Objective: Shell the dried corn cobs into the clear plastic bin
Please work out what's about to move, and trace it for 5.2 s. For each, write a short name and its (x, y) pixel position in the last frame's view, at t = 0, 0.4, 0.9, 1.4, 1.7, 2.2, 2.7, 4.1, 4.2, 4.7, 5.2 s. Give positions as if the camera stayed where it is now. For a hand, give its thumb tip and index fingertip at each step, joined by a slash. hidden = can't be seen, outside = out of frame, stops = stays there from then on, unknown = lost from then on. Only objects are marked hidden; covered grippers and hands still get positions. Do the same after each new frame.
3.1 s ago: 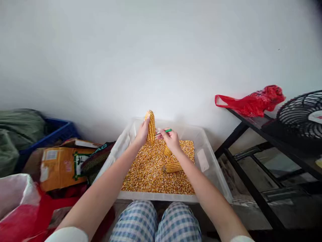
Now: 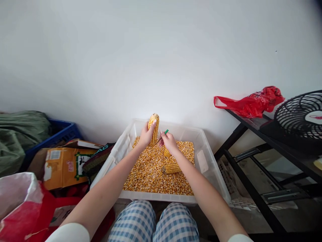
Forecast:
dried yellow corn cob: hidden (148, 127) (155, 129) (146, 126) (145, 127) (143, 128) (142, 127) (139, 129) stops
green-handled screwdriver: (163, 136) (164, 134) (161, 137) (157, 140) (162, 135) (162, 135) (160, 136) (154, 140) (153, 140) (152, 140) (151, 139)
right hand: (161, 131)/(160, 138) (161, 131)/(158, 136) (158, 134)/(158, 140) (153, 141)/(155, 147) (160, 132)/(158, 136) (158, 132)/(161, 133) (156, 133)/(160, 136) (155, 141)/(157, 146) (155, 141)/(157, 146) (153, 141)/(156, 144) (152, 140)/(151, 147)

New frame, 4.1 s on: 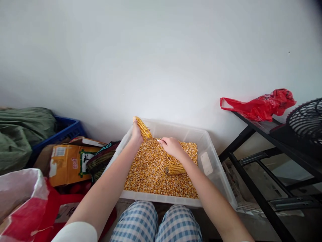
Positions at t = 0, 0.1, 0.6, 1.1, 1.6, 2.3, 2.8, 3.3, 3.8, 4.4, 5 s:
dried yellow corn cob: (143, 128) (143, 129) (144, 129) (144, 129) (144, 127) (150, 126) (151, 126) (151, 126) (152, 127) (153, 130) (161, 136)
green-handled screwdriver: (158, 140) (158, 140) (157, 140) (155, 139) (159, 134) (162, 136) (162, 137) (162, 137) (161, 138) (160, 140) (165, 143)

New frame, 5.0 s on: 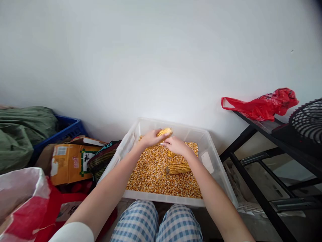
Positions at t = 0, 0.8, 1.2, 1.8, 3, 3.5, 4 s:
dried yellow corn cob: (162, 135) (156, 129) (155, 130) (155, 132) (155, 130) (157, 132) (160, 134)
green-handled screwdriver: (165, 143) (165, 140) (164, 139) (168, 138) (161, 139) (164, 135) (168, 133)
left hand: (165, 134)/(164, 135) (156, 121)/(159, 126) (157, 121)/(159, 126) (157, 122)/(160, 129) (158, 123)/(158, 127) (157, 122)/(161, 129) (163, 126)/(164, 132)
right hand: (163, 144)/(165, 149) (162, 139)/(165, 145) (162, 140)/(163, 145) (164, 138)/(167, 144) (161, 139)/(162, 144) (161, 135)/(159, 136) (166, 131)/(165, 135)

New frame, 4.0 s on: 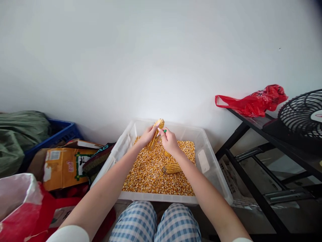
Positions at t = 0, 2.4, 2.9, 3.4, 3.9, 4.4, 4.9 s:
left hand: (158, 126)/(159, 132) (159, 125)/(161, 129) (154, 121)/(157, 128) (158, 125)/(159, 129) (152, 121)/(157, 127) stops
right hand: (161, 131)/(159, 135) (167, 126)/(165, 132) (168, 126)/(165, 132) (163, 130)/(160, 136) (169, 128)/(165, 131) (167, 129)/(164, 131) (164, 132)/(161, 134)

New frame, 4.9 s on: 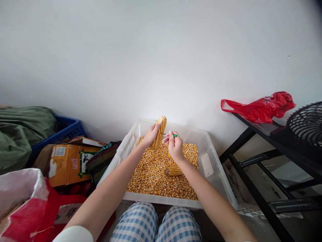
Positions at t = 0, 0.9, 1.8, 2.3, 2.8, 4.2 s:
left hand: (161, 123)/(163, 129) (163, 124)/(164, 129) (162, 123)/(163, 128) (162, 123)/(164, 128) (161, 124)/(163, 130) (167, 130)/(168, 132)
right hand: (171, 134)/(167, 136) (173, 130)/(169, 136) (179, 129)/(174, 133) (178, 129)/(173, 132) (174, 133)/(170, 133) (176, 128)/(172, 134)

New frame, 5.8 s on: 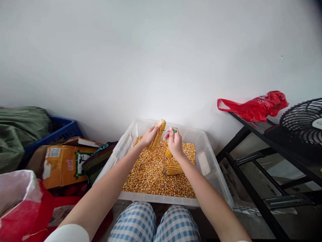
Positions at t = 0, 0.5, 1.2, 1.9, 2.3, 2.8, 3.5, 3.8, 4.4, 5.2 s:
left hand: (159, 126)/(161, 131) (161, 127)/(163, 132) (161, 127)/(162, 132) (161, 127)/(163, 131) (162, 130)/(161, 134) (165, 135)/(160, 136) (161, 128)/(160, 132) (163, 132)/(159, 135) stops
right hand: (171, 131)/(168, 132) (171, 131)/(168, 133) (178, 127)/(173, 131) (175, 128)/(171, 130) (176, 127)/(172, 130) (176, 126)/(173, 131) (176, 127)/(172, 130) (174, 127)/(171, 131) (177, 126)/(173, 131) (172, 128)/(169, 132)

